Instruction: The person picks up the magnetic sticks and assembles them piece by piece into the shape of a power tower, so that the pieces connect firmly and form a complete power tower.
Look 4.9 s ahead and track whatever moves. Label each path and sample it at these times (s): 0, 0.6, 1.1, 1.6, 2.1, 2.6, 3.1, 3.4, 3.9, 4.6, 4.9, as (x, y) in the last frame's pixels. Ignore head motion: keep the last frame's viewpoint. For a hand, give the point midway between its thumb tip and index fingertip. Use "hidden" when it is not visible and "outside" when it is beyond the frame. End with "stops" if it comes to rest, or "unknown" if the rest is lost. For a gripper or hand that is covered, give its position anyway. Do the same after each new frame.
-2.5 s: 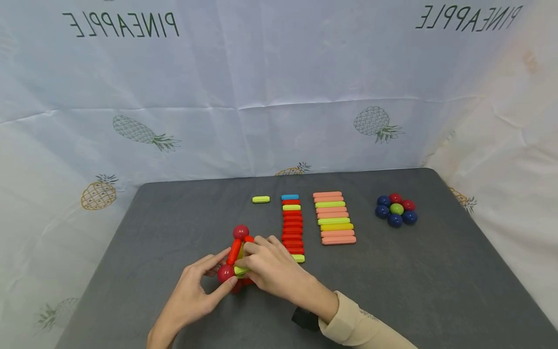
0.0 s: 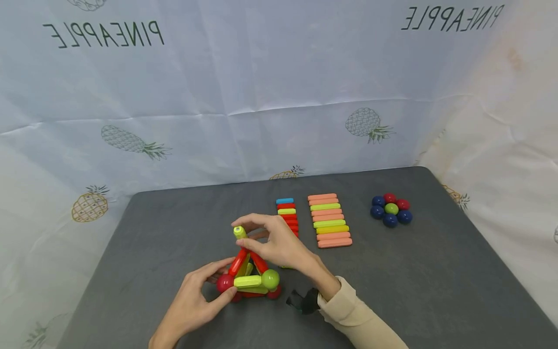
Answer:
magnetic stick and ball tower: (248, 272) (250, 273) (250, 272) (248, 276) (248, 294) (250, 290) (249, 274) (250, 273) stops
short lime stick: (248, 281) (248, 281) (248, 281) (249, 287) (257, 300) (264, 286) (261, 265) (258, 260) stops
short lime stick: (240, 234) (244, 235) (245, 237) (239, 241) (223, 269) (219, 285) (221, 278) stops
short lime stick: hidden hidden (288, 264) (288, 273) (288, 260) (271, 248) (250, 233) (250, 234) (244, 231) stops
short red stick: (288, 258) (288, 258) (288, 258) (288, 258) (288, 258) (288, 258) (288, 258) (288, 258) (288, 258) (288, 263) (284, 244)
left hand: (237, 278) (236, 279) (227, 262) (241, 263) (232, 291) (237, 300) (239, 287) (240, 286) (240, 285) (239, 281) (242, 273)
right hand: (234, 238) (239, 238) (278, 263) (286, 278) (282, 267) (268, 250) (247, 235) (246, 237) (269, 242) (286, 266) (280, 251)

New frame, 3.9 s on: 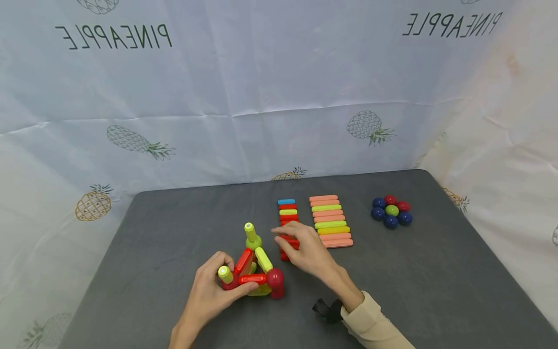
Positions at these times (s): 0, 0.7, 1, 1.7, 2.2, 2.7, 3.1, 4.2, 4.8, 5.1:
short red stick: (286, 256) (290, 263) (287, 243) (272, 261) stops
dark blue ball: (391, 222) (391, 222) (391, 222) (391, 222) (391, 222) (390, 224) (390, 225) (314, 218) (245, 216) (246, 220)
left hand: (243, 283) (242, 280) (245, 272) stops
right hand: (271, 241) (288, 266) (282, 251) (268, 266) (286, 253) (380, 210) (386, 226) (307, 221) (237, 222) (237, 225)

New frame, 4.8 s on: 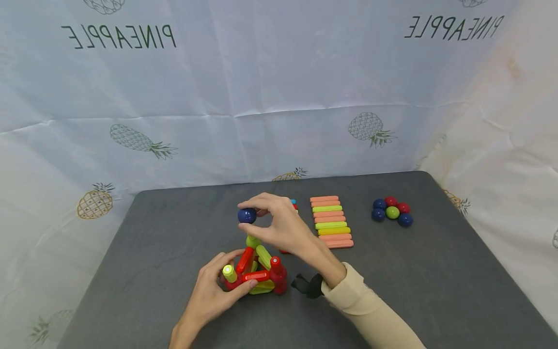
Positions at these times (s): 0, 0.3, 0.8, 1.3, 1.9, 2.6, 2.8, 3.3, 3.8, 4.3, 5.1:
dark blue ball: (405, 220) (405, 220) (405, 220) (405, 220) (406, 220) (379, 207) (350, 208) (274, 249) (274, 256) stops
left hand: (250, 270) (250, 270) (250, 270) (244, 271) (242, 237) (252, 242) (252, 242) (245, 242) (225, 246) (228, 272) (236, 284)
right hand: (238, 221) (238, 224) (264, 211) (356, 195) (404, 220) (377, 207) (347, 212) (268, 256) (266, 266) (280, 255) (393, 207)

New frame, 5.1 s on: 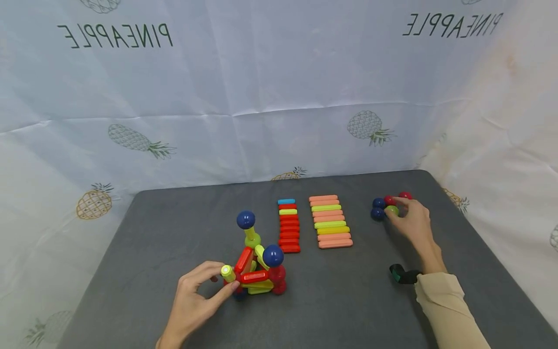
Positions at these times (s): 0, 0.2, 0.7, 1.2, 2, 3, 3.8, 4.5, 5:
lime green ball: (392, 210) (392, 211) (390, 208) (324, 201) (219, 267) stops
long salmon pink stick: (336, 243) (336, 243) (336, 243) (336, 243) (336, 243) hidden (328, 250) (317, 241) (257, 222)
right hand: (392, 205) (392, 212) (389, 207) (321, 207) (211, 274) (302, 231) (326, 255) (313, 246) (252, 225)

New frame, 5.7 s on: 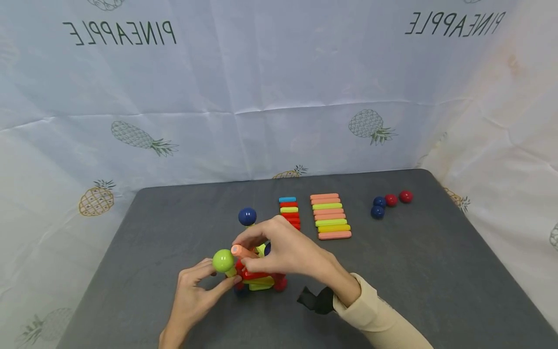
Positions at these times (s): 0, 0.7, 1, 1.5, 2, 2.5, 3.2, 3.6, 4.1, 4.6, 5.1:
magnetic stick and ball tower: (254, 268) (252, 269) (252, 269) (245, 262) (236, 257) (237, 256) (249, 268) stops
short lime stick: (262, 250) (260, 249) (259, 249) (258, 248) (250, 256) (250, 255) (256, 278) (253, 276) (249, 279) stops
short lime stick: (231, 272) (231, 272) (231, 272) (217, 262) hidden hidden (242, 239) (243, 237) stops
short lime stick: (251, 230) (251, 230) (251, 230) (252, 230) (253, 230) (253, 230) (275, 265) (275, 267) hidden hidden hidden
short red stick: hidden hidden hidden (262, 277) (242, 278) (241, 278) (228, 289) (226, 283) stops
dark blue ball: (248, 216) (248, 216) (248, 216) (249, 216) (248, 216) (249, 217) (274, 251) (273, 253) stops
dark blue ball: (269, 249) (264, 256) (262, 259) (259, 264) (236, 267) (236, 267) (221, 281) (218, 274) (219, 273) (219, 270) (218, 268)
lime green ball: (223, 261) (223, 261) (223, 261) (210, 250) (203, 234) (203, 234) (235, 227) (237, 226) stops
long salmon pink stick: (244, 253) (248, 264) (250, 265) (236, 264) (219, 253) (218, 252) (235, 260) (234, 257) (236, 250) stops
long salmon pink stick: (335, 235) (335, 235) (335, 235) (335, 235) (326, 235) (327, 237) (305, 218) (244, 232) (248, 264) (248, 270) (247, 271)
left hand: (234, 277) (234, 278) (235, 280) (222, 268) (208, 259) (230, 259) (241, 268) (232, 267) (220, 275) (222, 271) (232, 269)
right hand: (234, 260) (241, 274) (238, 275) (268, 230) (320, 236) (327, 244) (292, 222) (236, 237) (237, 271) (237, 278) (238, 269)

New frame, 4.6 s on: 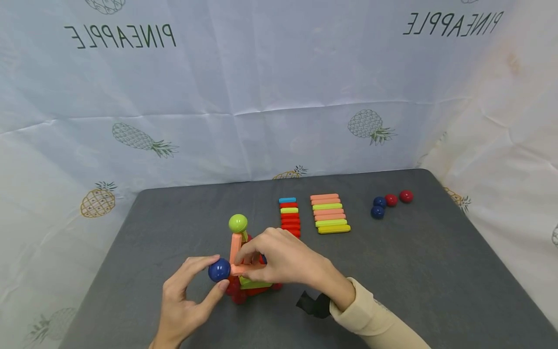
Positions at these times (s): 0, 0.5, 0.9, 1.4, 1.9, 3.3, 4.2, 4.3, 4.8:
magnetic stick and ball tower: (248, 268) (247, 267) (246, 266) (232, 255) (230, 254) (243, 265) stops
short lime stick: (244, 235) (244, 235) (244, 235) (247, 231) (247, 231) hidden hidden (271, 267) (271, 267)
short lime stick: hidden hidden (272, 269) (235, 276) (233, 276) (223, 279) hidden hidden hidden
dark blue ball: (270, 254) (270, 254) (269, 256) (228, 265) (225, 265) (214, 269) stops
dark blue ball: (219, 270) (218, 269) (215, 267) (197, 235) (196, 233) (238, 222) stops
lime green ball: (238, 224) (238, 224) (237, 223) (242, 218) (242, 218) (263, 254) stops
long salmon pink stick: (235, 250) (235, 250) (234, 249) (225, 237) (225, 235) hidden (251, 246) stops
long salmon pink stick: (247, 269) (245, 270) (246, 270) (212, 251) (211, 249) (233, 251) stops
long yellow stick: (334, 229) (334, 229) (329, 229) (326, 229) (328, 234) (244, 265) (245, 270) stops
left hand: (222, 271) (232, 269) (238, 274) (203, 255) (222, 261) (210, 269) (218, 273) (222, 271) (230, 272)
right hand: (236, 278) (238, 269) (287, 225) (322, 229) (325, 239) (236, 273) (239, 262) (256, 244) (294, 234)

